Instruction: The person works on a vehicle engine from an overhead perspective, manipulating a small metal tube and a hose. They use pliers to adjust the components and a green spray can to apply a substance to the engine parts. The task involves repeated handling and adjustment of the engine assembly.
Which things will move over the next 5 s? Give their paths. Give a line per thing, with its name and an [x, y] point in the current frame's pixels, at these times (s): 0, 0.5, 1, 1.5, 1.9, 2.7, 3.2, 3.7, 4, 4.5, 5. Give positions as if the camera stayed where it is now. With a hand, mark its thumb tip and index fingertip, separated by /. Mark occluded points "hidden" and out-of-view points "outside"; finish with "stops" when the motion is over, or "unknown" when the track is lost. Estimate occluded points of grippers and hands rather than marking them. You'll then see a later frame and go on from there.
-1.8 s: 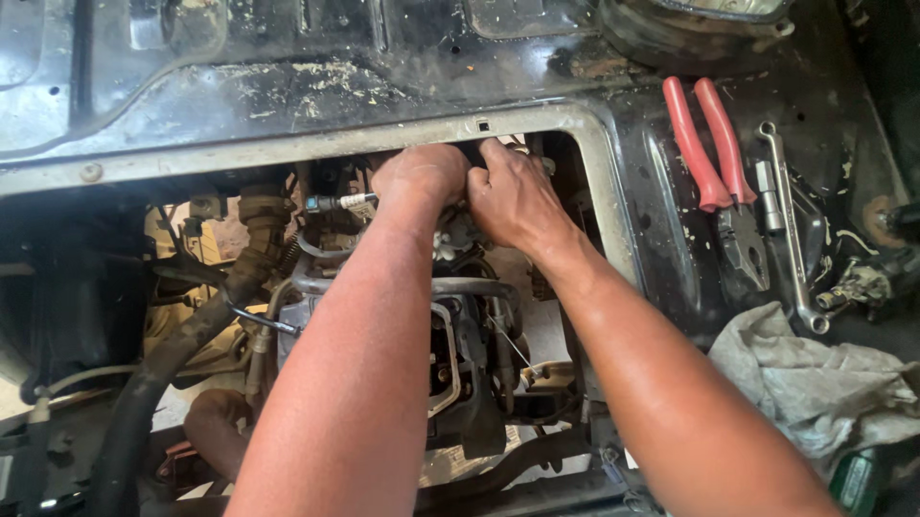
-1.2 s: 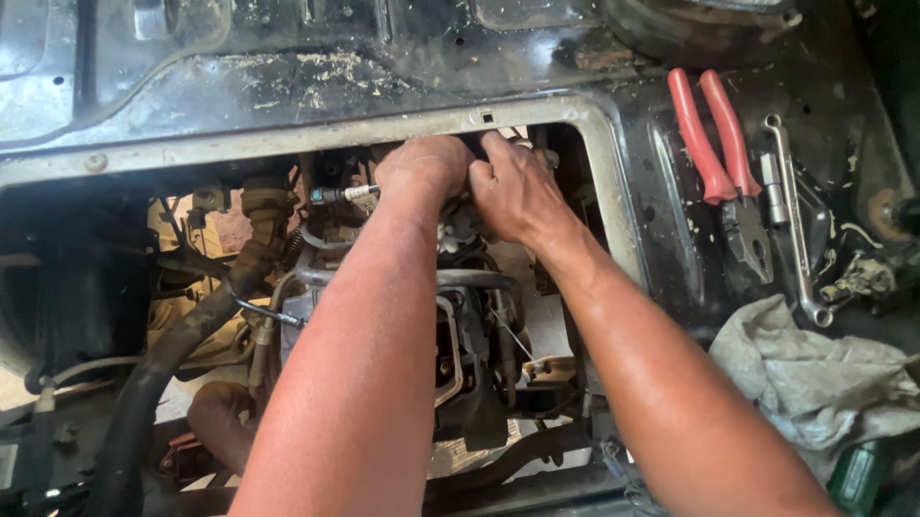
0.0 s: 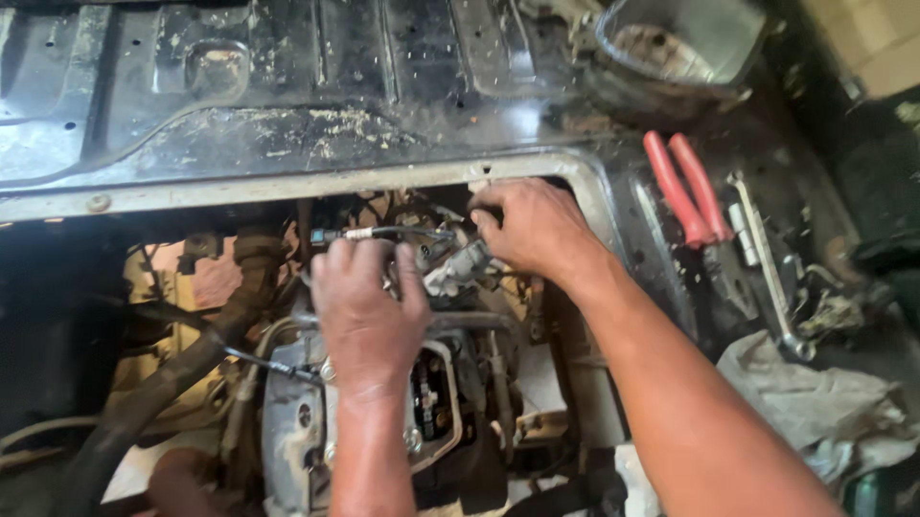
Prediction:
red-handled pliers: [699, 223] [710, 201] [671, 123] [426, 169] [428, 164] [433, 188] [423, 164] [432, 178] [419, 191] [423, 153] [423, 167]
left hand: [405, 252]/[390, 264] [411, 236]/[390, 202] [434, 266]/[420, 206] [439, 258]/[405, 181] [442, 262]/[411, 182] [434, 213]/[421, 189] [438, 250]/[411, 186] [440, 248]/[423, 189] [439, 209]/[441, 177] [438, 251]/[413, 173] [439, 247]/[415, 182]
right hand: [480, 215]/[484, 201] [666, 187]/[715, 162] [646, 111]/[624, 92] [457, 177]/[398, 171] [448, 164]/[408, 170] [451, 193]/[424, 219] [446, 172]/[394, 178] [441, 183]/[449, 195] [423, 182]/[416, 232] [443, 166]/[394, 171] [446, 182]/[395, 185]

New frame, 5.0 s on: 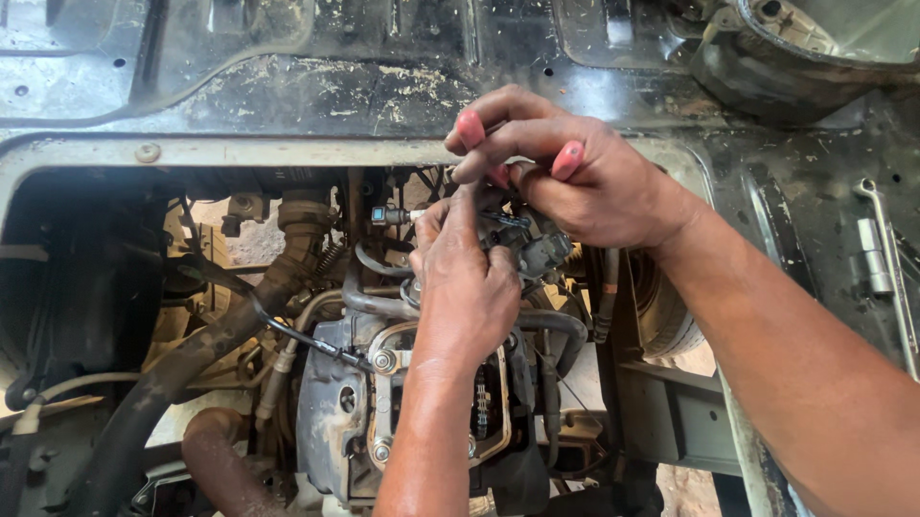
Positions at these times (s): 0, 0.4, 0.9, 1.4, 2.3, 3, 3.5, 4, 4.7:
red-handled pliers: [509, 161] [534, 163] [533, 169] [528, 168] [523, 195] [518, 168] [502, 172] [525, 158] [508, 170]
left hand: [497, 252]/[478, 173] [509, 229]/[489, 194] [494, 253]/[496, 179] [498, 260]/[488, 169] [500, 205]/[482, 167] [496, 259]/[479, 168] [500, 219]/[482, 169] [492, 262]/[489, 163] [492, 246]/[455, 159]
right hand: [524, 179]/[467, 179] [514, 177]/[541, 200] [551, 183]/[507, 187] [534, 177]/[503, 186] [552, 219]/[501, 230] [542, 195]/[501, 184] [526, 185]/[478, 199] [546, 167]/[504, 171] [509, 175]/[508, 193]

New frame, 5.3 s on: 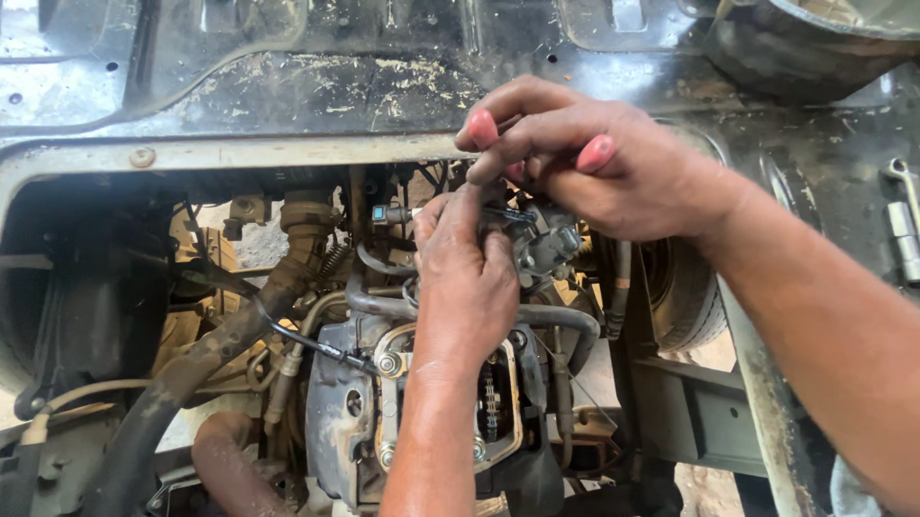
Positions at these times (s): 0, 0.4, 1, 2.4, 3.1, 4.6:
red-handled pliers: [525, 161] [519, 155] [510, 161] [515, 169] [509, 142] [841, 147]
left hand: [496, 233]/[487, 175] [488, 232]/[486, 151] [508, 217]/[484, 183] [507, 217]/[484, 178] [483, 240]/[481, 160] [488, 229]/[495, 205]
right hand: [555, 177]/[482, 178] [548, 172]/[485, 175] [530, 179]/[534, 184] [532, 180]/[528, 204] [517, 152]/[451, 137] [798, 154]/[864, 96]

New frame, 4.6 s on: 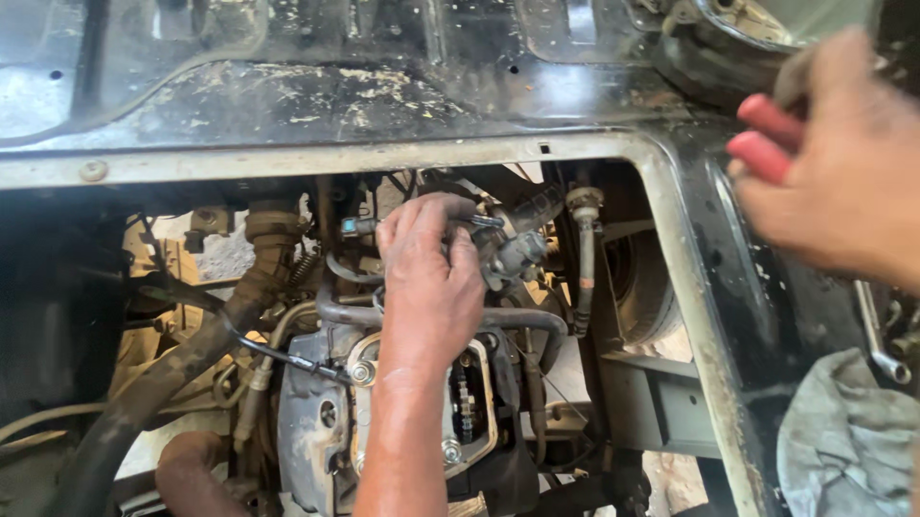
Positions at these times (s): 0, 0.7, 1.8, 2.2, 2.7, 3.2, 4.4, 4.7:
red-handled pliers: [783, 151] [835, 270] [835, 270] [835, 270] [835, 270] [835, 270] [837, 267] [843, 234]
left hand: [460, 234]/[466, 210] [476, 221]/[475, 192] [500, 167]/[481, 167] [502, 180]/[482, 183] [496, 182]/[477, 185] [500, 180]/[476, 182] [447, 255]/[436, 248] [435, 264]/[427, 249]
right hand: [746, 157]/[801, 104] [566, 212]/[543, 209] [543, 218]/[542, 200] [544, 224]/[541, 204] [540, 228]/[542, 204] [546, 226]/[543, 203] [775, 271]/[800, 211] [797, 227]/[821, 191]

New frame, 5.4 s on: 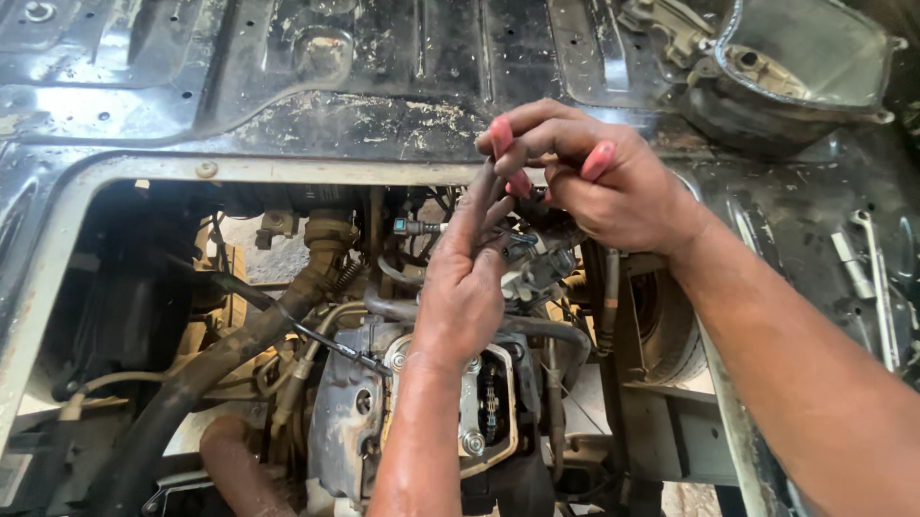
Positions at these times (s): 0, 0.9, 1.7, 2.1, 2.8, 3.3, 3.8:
red-handled pliers: [535, 169] [528, 175] [527, 175] [528, 176] [543, 195] [532, 167] [526, 171]
left hand: [494, 246]/[488, 159] [489, 251]/[486, 171] [496, 251]/[491, 172] [499, 249]/[495, 165] [496, 236]/[511, 207] [497, 246]/[506, 168] [497, 250]/[492, 172]
right hand: [550, 175]/[508, 170] [530, 188]/[512, 165] [539, 194]/[508, 187] [539, 190]/[511, 182] [539, 188]/[547, 209] [549, 179]/[505, 176] [537, 182]/[495, 181]

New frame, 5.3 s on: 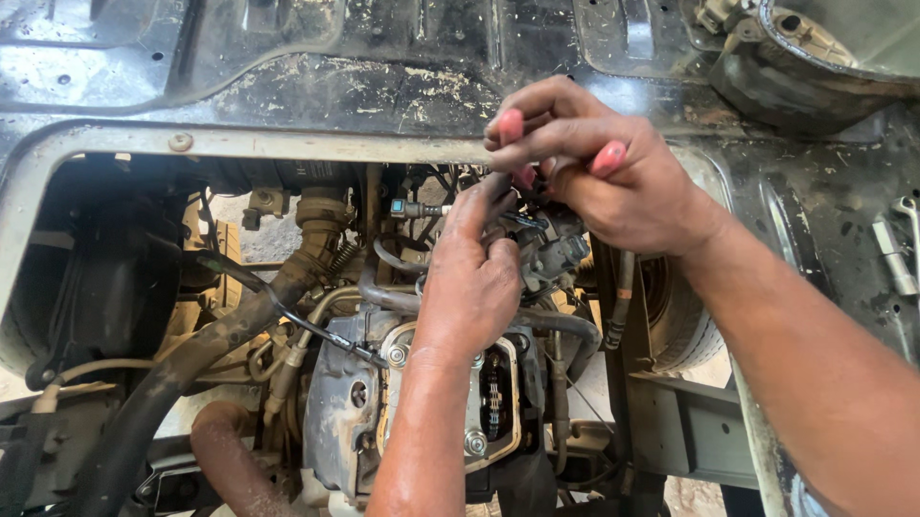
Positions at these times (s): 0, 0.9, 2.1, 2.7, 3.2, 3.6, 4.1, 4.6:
red-handled pliers: [539, 164] [540, 162] [507, 157] [774, 161] [809, 264] [885, 282] stops
left hand: [499, 243]/[503, 170] [503, 239]/[503, 171] [494, 231]/[487, 168] [502, 226]/[509, 202] [510, 224]/[518, 195] [524, 215]/[520, 185] [541, 197]/[527, 189] [534, 175]/[510, 179]
right hand: [549, 168]/[509, 170] [553, 171]/[503, 168] [492, 171]/[484, 191] [811, 159]/[771, 170] [764, 252]/[797, 169] [595, 230]/[560, 189] [585, 242]/[568, 210] [570, 237]/[570, 201]

